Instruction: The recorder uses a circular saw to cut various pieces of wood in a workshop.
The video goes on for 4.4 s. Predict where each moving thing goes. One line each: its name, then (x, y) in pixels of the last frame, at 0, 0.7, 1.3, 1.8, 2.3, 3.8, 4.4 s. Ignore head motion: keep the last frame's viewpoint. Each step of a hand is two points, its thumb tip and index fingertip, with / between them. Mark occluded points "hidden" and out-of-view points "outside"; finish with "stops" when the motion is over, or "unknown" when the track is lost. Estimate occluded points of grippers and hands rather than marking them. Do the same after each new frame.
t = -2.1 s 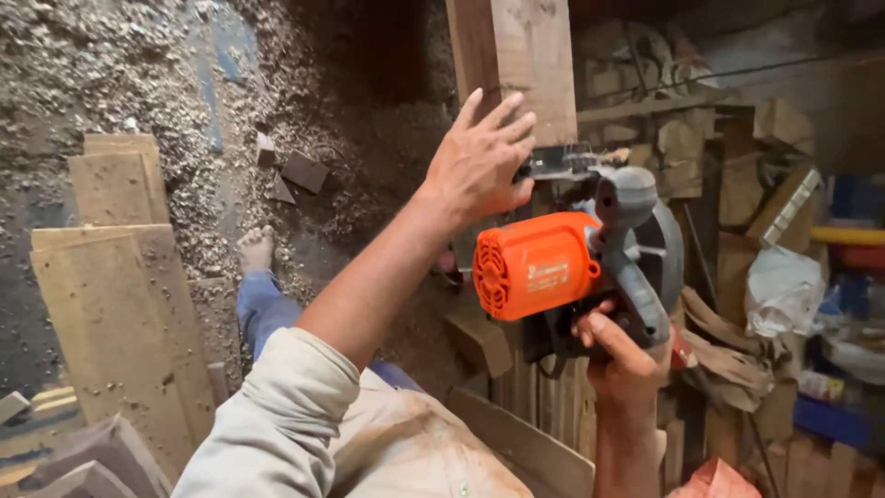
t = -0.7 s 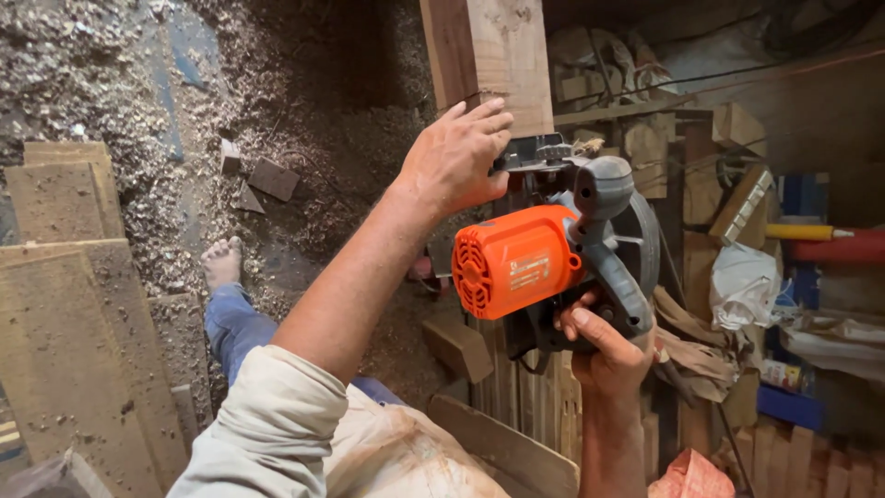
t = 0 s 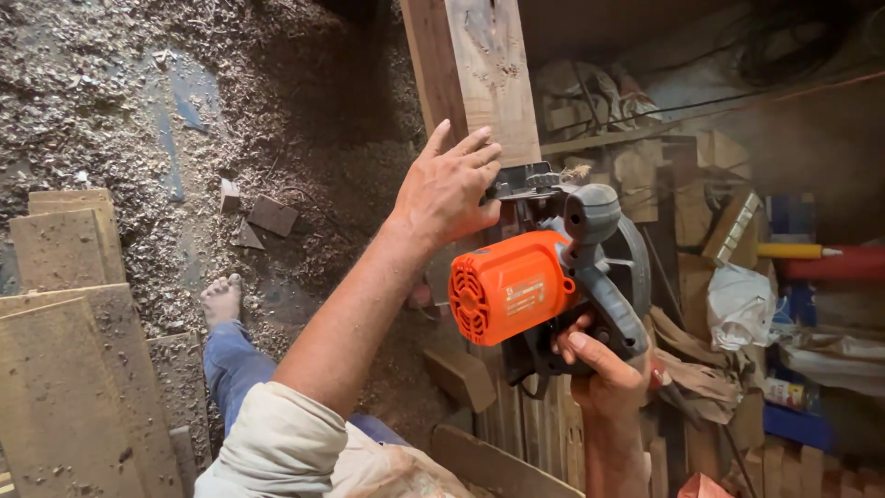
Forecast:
orange and grey circular saw: (556, 281) (560, 278) (560, 272) (561, 263) (561, 270) (564, 263) (566, 258)
left hand: (493, 204)/(494, 166) (494, 200)/(497, 161) (494, 198)/(496, 156) (492, 191)/(493, 151) (494, 198)/(492, 157) (496, 192)/(492, 156) (495, 185)/(493, 148)
right hand: (582, 338)/(584, 318) (586, 336)/(588, 313) (588, 327)/(587, 306) (588, 319)/(586, 299) (588, 329)/(589, 307) (599, 325)/(595, 300) (599, 318)/(595, 297)

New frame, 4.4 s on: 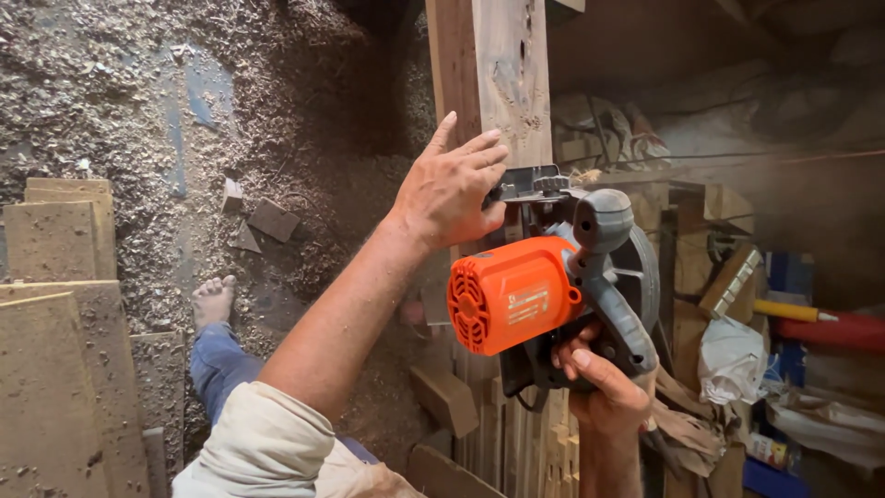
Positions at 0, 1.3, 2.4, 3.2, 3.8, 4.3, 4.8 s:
orange and grey circular saw: (560, 288) (562, 284) (547, 330) (539, 332) (542, 332) (545, 328) (549, 302)
left hand: (497, 204)/(501, 166) (499, 200)/(506, 161) (495, 252)/(452, 143) (486, 249)/(490, 186) (487, 252)/(492, 198) (483, 248)/(492, 203) (490, 219)/(495, 172)
right hand: (586, 354)/(585, 332) (589, 352)/(590, 323) (564, 396)/(567, 372) (551, 400)/(552, 373) (557, 403)/(560, 374) (562, 400)/(566, 366) (571, 366)/(576, 339)

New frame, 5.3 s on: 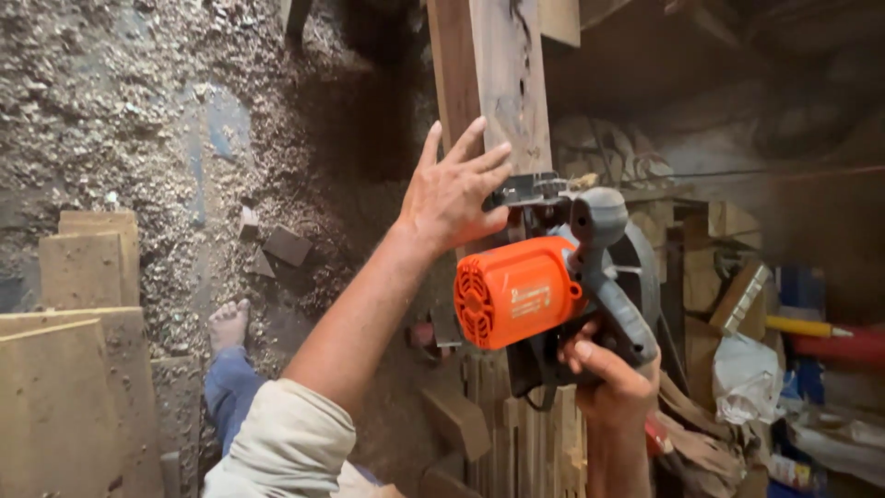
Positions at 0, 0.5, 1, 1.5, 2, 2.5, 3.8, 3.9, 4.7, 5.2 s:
orange and grey circular saw: (564, 288) (559, 283) (547, 336) (537, 335) (543, 335) (543, 337) (549, 325) (550, 322) (550, 317) (552, 314)
left hand: (500, 211)/(509, 162) (501, 210)/(509, 166) (489, 261)/(500, 210) (483, 269)/(495, 225) (485, 263)/(498, 223) (483, 258)/(499, 219) (484, 255)/(500, 211) (483, 253)/(500, 211) (484, 247)/(499, 207) (488, 244)/(501, 201)
right hand: (588, 346)/(589, 321) (581, 343)/(581, 321) (563, 401)/(564, 374) (558, 405)/(562, 378) (562, 405)/(567, 378) (563, 403)/(568, 376) (573, 390)/(574, 364) (574, 388)/(576, 362) (578, 383)/(576, 358) (580, 379)/(579, 354)

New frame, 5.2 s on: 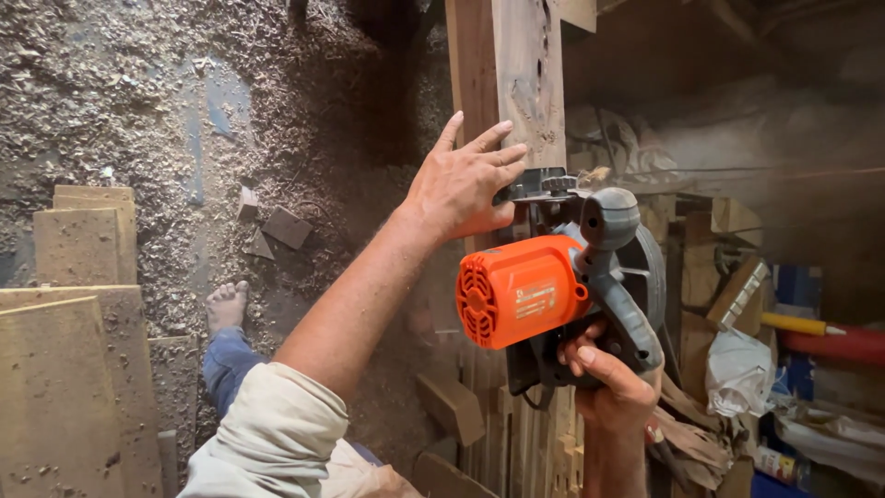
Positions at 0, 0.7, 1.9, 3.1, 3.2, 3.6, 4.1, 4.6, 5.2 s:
orange and grey circular saw: (567, 284) (571, 279) (575, 412) (606, 367) (600, 373) (513, 355) (495, 343) (498, 338) (505, 330)
left hand: (503, 210)/(520, 167) (506, 205)/(522, 162) (496, 179)/(434, 129) (486, 139)/(446, 101) (480, 159)/(460, 107) (468, 286)/(491, 211) (445, 264)/(470, 211) (444, 256)/(470, 211) (447, 250)/(471, 202)
right hand: (594, 350)/(594, 326) (596, 345)/(597, 316) (560, 472)/(570, 461) (587, 431)/(601, 413) (589, 445)/(606, 427) (512, 426)/(524, 407) (504, 409)/(513, 386) (514, 409)/(522, 382) (525, 403)/(529, 375)

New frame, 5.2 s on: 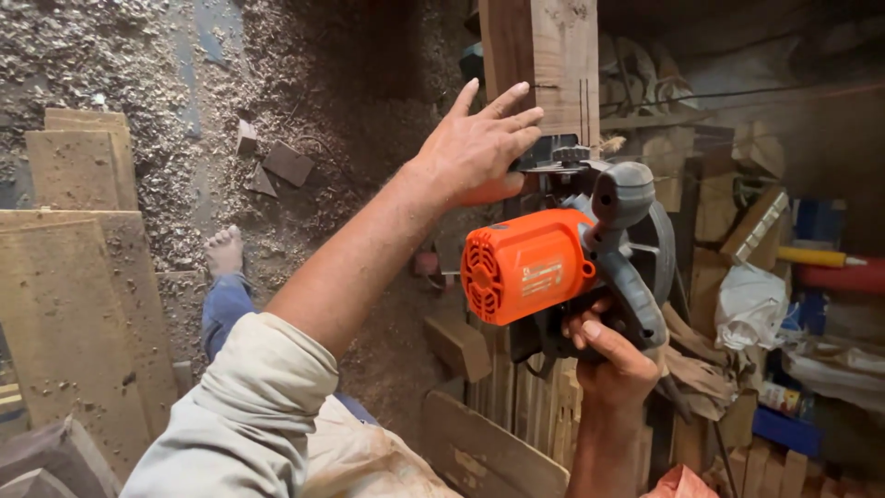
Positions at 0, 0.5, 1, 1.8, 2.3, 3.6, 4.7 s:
orange and grey circular saw: (574, 260) (576, 255) (576, 252) (577, 248) (580, 246) (586, 244) (567, 282)
left hand: (508, 183)/(532, 132) (510, 181)/(534, 127) (511, 179)/(534, 122) (515, 174)/(535, 117) (517, 171)/(537, 113) (522, 160)/(540, 104) (522, 147)/(539, 75)
right hand: (597, 329)/(599, 303) (601, 323)/(604, 298) (603, 318)/(607, 292) (606, 315)/(608, 289) (607, 315)/(609, 291) (617, 312)/(617, 278) (596, 351)/(603, 317)

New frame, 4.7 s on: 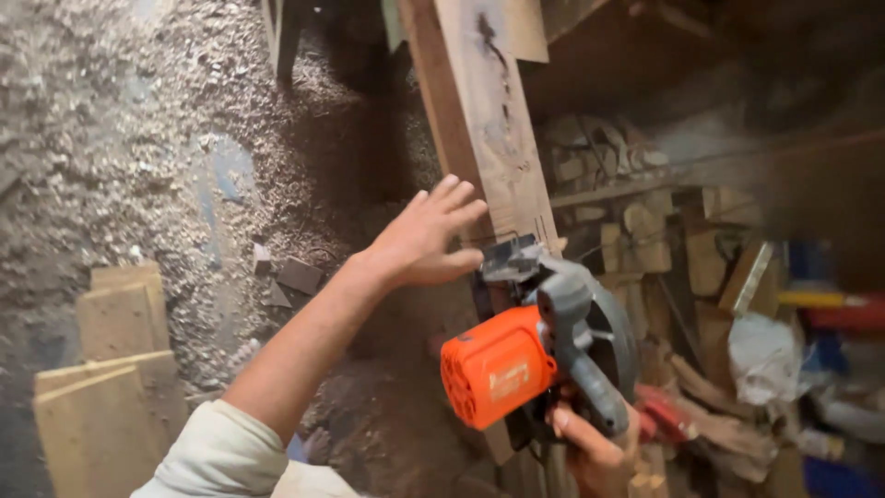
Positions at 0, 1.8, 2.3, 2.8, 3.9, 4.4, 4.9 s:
orange and grey circular saw: (543, 349) (433, 276) (419, 287) (447, 263) stops
long wooden beam with dark knots: (477, 104) hidden hidden (446, 17) hidden hidden outside
right hand: (566, 415)/(568, 382) (409, 300)/(410, 301) (390, 323)/(393, 325) (484, 265)/(460, 255) unknown

